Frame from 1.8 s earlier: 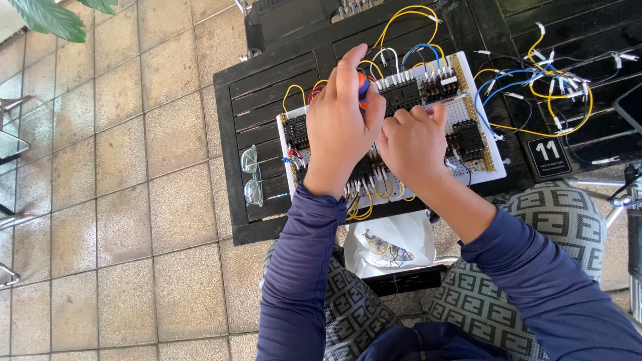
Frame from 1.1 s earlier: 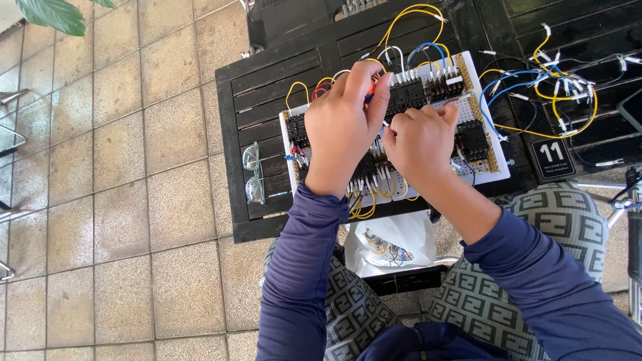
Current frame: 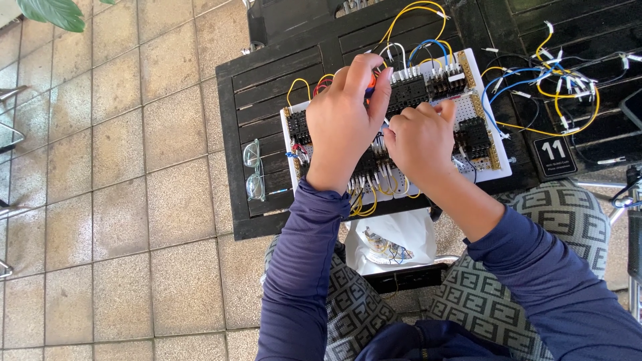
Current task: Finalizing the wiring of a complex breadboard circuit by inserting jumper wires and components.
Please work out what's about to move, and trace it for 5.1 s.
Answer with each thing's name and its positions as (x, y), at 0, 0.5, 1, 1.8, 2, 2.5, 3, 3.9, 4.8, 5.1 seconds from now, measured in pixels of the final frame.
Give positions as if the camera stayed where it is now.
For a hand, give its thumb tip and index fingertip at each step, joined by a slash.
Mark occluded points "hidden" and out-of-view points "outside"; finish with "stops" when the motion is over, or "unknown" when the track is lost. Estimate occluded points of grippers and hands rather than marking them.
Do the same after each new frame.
orange and blue screwdriver: (371, 84) (370, 85) (376, 89) (377, 98) (383, 86) (382, 85) (385, 86) (388, 77) (375, 79) (383, 77)
black jumper wire with white ends: (386, 122) hidden hidden hidden hidden hidden hidden hidden (409, 128) (421, 114)
left hand: (386, 72)/(376, 65) (385, 71)/(375, 66) (396, 75)/(389, 38) (400, 80)/(405, 53) (382, 86)/(396, 42) (375, 99)/(391, 35) (377, 96)/(388, 34) (384, 86)/(393, 38) (381, 76)/(377, 37) (387, 78)/(388, 35)
right hand: (390, 125)/(402, 137) (387, 123)/(397, 133) (397, 116)/(402, 136) (397, 120)/(400, 136) (400, 121)/(402, 138) (395, 120)/(401, 137) (392, 128)/(398, 139) (395, 122)/(401, 139) (444, 140)/(434, 124) (470, 96)/(463, 96)

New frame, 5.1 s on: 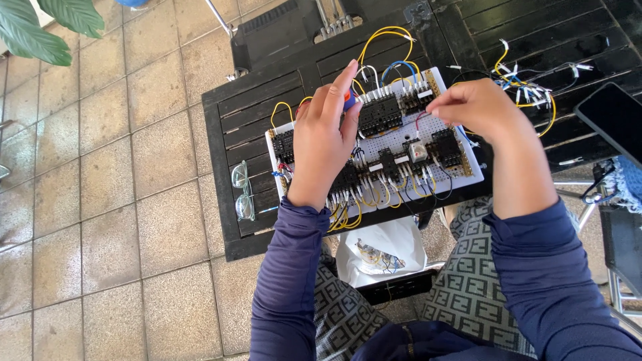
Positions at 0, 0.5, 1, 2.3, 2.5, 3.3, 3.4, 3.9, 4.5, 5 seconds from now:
orange and blue screwdriver: (351, 102) (393, 116) (402, 117) (414, 78) (419, 81) (417, 76) (416, 73) hidden hidden hidden
black jumper wire with white ends: (393, 130) (410, 113) (411, 130) (402, 142) (401, 142) (396, 145) (396, 145) hidden hidden hidden
left hand: (356, 102)/(352, 66) (400, 116)/(402, 82) (403, 121)/(400, 99) (414, 83)/(428, 50) (412, 85)/(437, 58) (407, 80)/(430, 55) (412, 81)/(423, 58) (436, 72)/(420, 80) (455, 82)/(430, 79) (442, 79)/(435, 44)
right hand: (436, 112)/(429, 112) (423, 91)/(431, 90) (413, 108)/(410, 97) (422, 122)/(416, 126) (422, 119)/(417, 127) (418, 121)/(415, 124) (418, 121)/(416, 125) (418, 119)/(423, 127) (423, 117)/(437, 93) (427, 117)/(428, 121)

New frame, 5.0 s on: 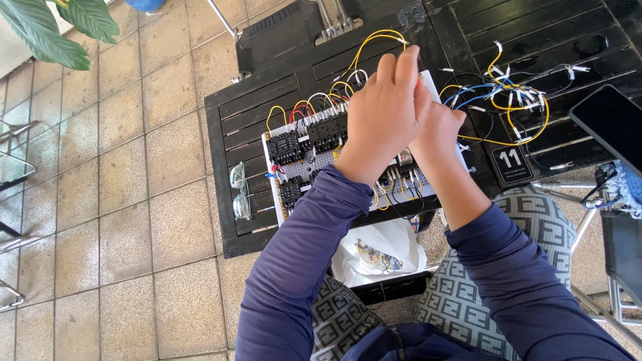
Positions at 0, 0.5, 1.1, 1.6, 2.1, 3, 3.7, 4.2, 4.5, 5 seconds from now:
left hand: (420, 84)/(412, 50) (413, 80)/(397, 71) (415, 80)/(405, 48) (410, 80)/(394, 70) (408, 77)/(392, 59) (407, 85)/(398, 39) (423, 69)/(394, 71) (410, 79)/(398, 44) (402, 72)/(412, 26) (400, 73)/(411, 34)
right hand: (416, 119)/(416, 123) (410, 120)/(412, 125) (410, 121)/(411, 120) (408, 119)/(411, 124) (404, 116)/(414, 125) (408, 118)/(411, 122) (405, 117)/(413, 123) (406, 118)/(410, 125) (404, 113)/(410, 118) (401, 118)/(406, 116)

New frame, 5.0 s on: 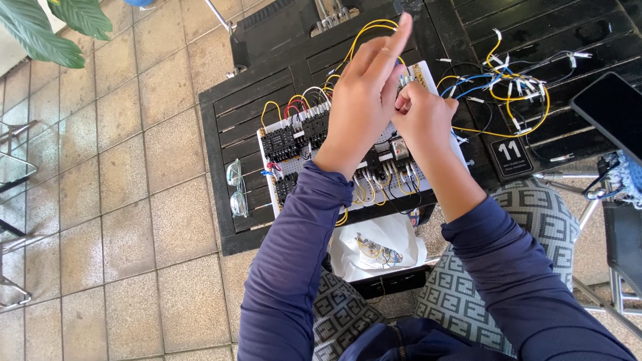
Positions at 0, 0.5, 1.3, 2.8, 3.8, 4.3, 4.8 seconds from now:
orange and blue screwdriver: (401, 66) (399, 63) (395, 63) (395, 77) (392, 74) (308, 74) (299, 116)
left hand: (396, 66)/(405, 25) (391, 66)/(400, 26) (386, 68)/(404, 31) (378, 83)/(408, 33) (388, 80)/(396, 78) (279, 83)/(268, 73) (266, 120)/(257, 103)
right hand: (398, 111)/(403, 110) (404, 109)/(404, 97) (398, 107)/(402, 100) (384, 131)/(401, 128) (340, 178)/(351, 146) (489, 78)/(491, 83) (488, 95)/(489, 85)

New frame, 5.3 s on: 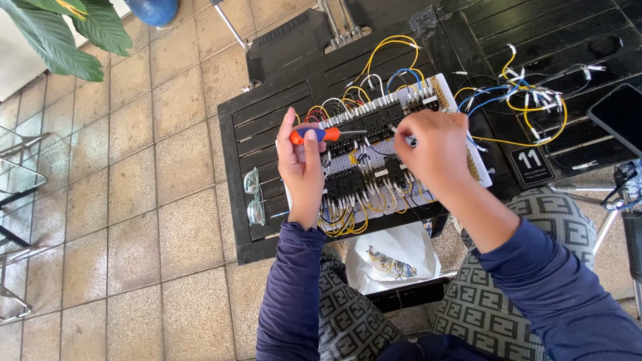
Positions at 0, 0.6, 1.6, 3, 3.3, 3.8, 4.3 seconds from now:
orange and blue screwdriver: (330, 134) (340, 132) (348, 117) (351, 121) (357, 126) (358, 122) hidden
black jumper wire with white ends: (409, 141) (379, 146) (377, 148) hidden hidden hidden hidden
left hand: (309, 135)/(289, 112) (337, 125)/(326, 94) (361, 106)/(346, 96) (355, 125)/(350, 83) (371, 119)/(352, 84) (361, 113)/(355, 91) (391, 121)/(357, 108)
right hand: (403, 128)/(400, 134) (390, 145)/(388, 151) (392, 146)/(393, 159) (384, 146)/(388, 161) (384, 145)/(387, 157) (384, 143)/(386, 156) (388, 147)/(388, 156)

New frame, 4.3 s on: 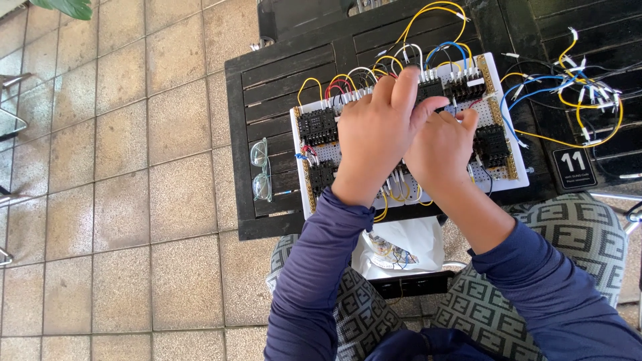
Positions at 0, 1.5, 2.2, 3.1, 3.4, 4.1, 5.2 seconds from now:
orange and blue screwdriver: hidden (402, 102) (415, 90) (408, 101) (416, 97) (410, 91) (437, 89)
left hand: (447, 101)/(408, 80) (419, 86)/(402, 55) (429, 91)/(429, 53) (428, 89)/(438, 67) (434, 95)/(435, 56) (422, 88)/(432, 62) (449, 91)/(452, 52)
right hand: (421, 130)/(420, 140) (417, 121)/(416, 136) (420, 125)/(418, 133) (421, 126)/(417, 137) (419, 127)/(417, 128) (414, 128)/(418, 140) (458, 109)/(466, 92)

